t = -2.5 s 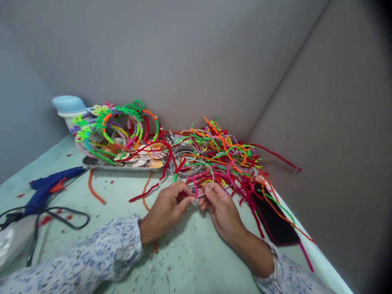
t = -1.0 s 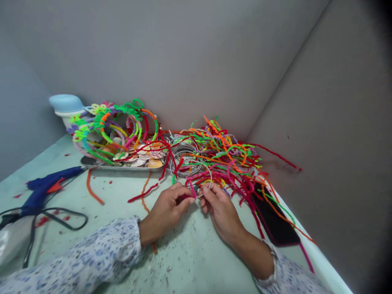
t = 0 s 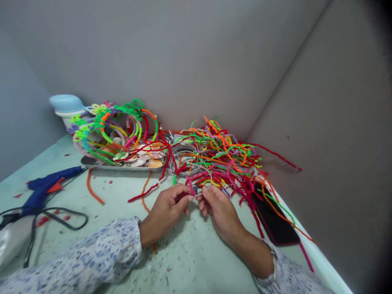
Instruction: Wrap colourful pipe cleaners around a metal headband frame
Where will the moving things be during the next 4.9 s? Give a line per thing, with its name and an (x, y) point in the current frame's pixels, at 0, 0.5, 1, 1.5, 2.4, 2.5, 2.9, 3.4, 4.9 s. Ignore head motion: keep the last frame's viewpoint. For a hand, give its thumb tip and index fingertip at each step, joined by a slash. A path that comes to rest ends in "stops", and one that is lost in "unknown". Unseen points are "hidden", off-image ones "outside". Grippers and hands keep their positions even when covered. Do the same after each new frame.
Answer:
pink pipe cleaner: (192, 189) (192, 190) (193, 199) (191, 195) (191, 199) (191, 201) (193, 206) (198, 211) (198, 209)
left hand: (193, 196)/(197, 201) (195, 196)/(197, 198) (191, 198)/(196, 200) (192, 195)/(196, 196) (193, 194)/(195, 204) (194, 194)/(194, 206) (197, 197)/(193, 207) (196, 198)/(194, 208) (194, 199)/(196, 205)

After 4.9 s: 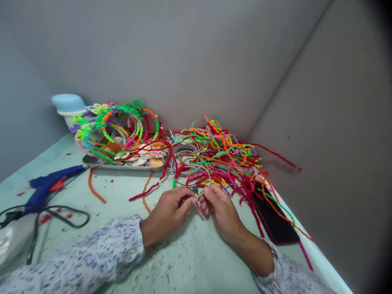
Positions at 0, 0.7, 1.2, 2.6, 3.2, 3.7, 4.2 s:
pink pipe cleaner: (198, 208) (195, 201) (194, 200) (194, 196) (195, 196) (197, 197) (198, 198)

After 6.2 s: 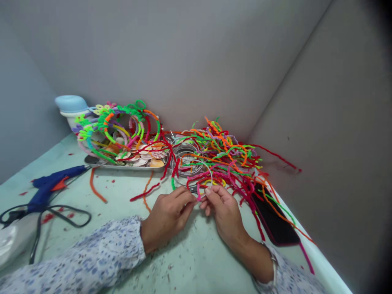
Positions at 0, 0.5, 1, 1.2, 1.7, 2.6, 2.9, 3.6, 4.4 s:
right hand: (206, 189)/(206, 195) (206, 189)/(205, 195) (206, 189)/(205, 195) (207, 189)/(205, 193) (208, 189)/(206, 190) stops

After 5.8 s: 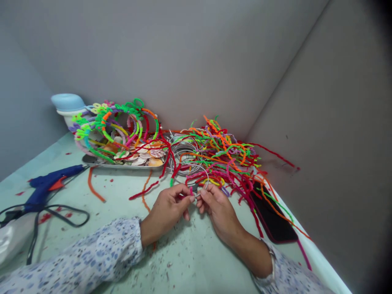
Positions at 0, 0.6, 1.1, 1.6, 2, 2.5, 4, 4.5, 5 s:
pink pipe cleaner: (191, 193) (191, 195) (192, 194) (193, 196) (194, 197) (196, 199) (198, 206) stops

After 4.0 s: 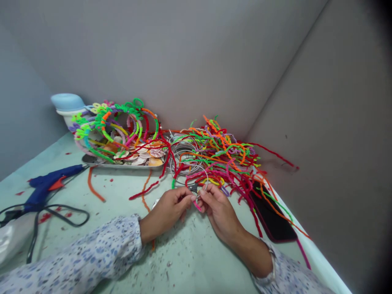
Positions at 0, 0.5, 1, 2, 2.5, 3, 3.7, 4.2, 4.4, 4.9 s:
pink pipe cleaner: (198, 206) (199, 206) (199, 205) (195, 201) (191, 198) (191, 197) stops

